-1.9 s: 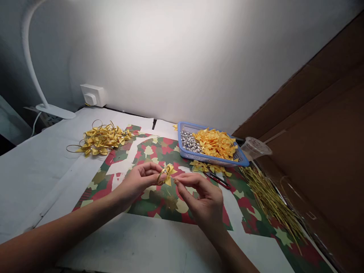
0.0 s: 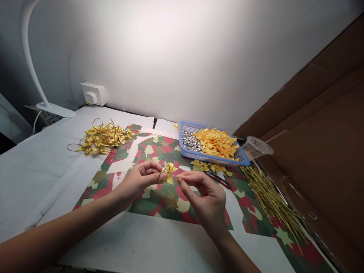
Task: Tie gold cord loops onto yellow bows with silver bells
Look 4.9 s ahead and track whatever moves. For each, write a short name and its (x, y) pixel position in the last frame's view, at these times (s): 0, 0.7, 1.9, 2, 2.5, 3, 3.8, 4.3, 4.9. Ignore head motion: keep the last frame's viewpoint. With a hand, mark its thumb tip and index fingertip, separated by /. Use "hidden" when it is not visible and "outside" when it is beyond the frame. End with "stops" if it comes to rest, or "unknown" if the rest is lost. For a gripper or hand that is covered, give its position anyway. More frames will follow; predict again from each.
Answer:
left hand: (170, 174)/(162, 173) (169, 175)/(162, 174) (169, 175)/(162, 175) (169, 176)/(162, 175) (169, 175)/(161, 176) (169, 175)/(161, 176) (169, 175)/(162, 172) (169, 174)/(159, 174) (170, 174)/(152, 175)
right hand: (181, 181)/(182, 183) (182, 181)/(181, 184) (180, 180)/(179, 183) (180, 180)/(180, 183) (180, 180)/(180, 184) (179, 180)/(179, 183) (177, 177)/(181, 180) (177, 177)/(180, 179) (174, 177)/(175, 181)

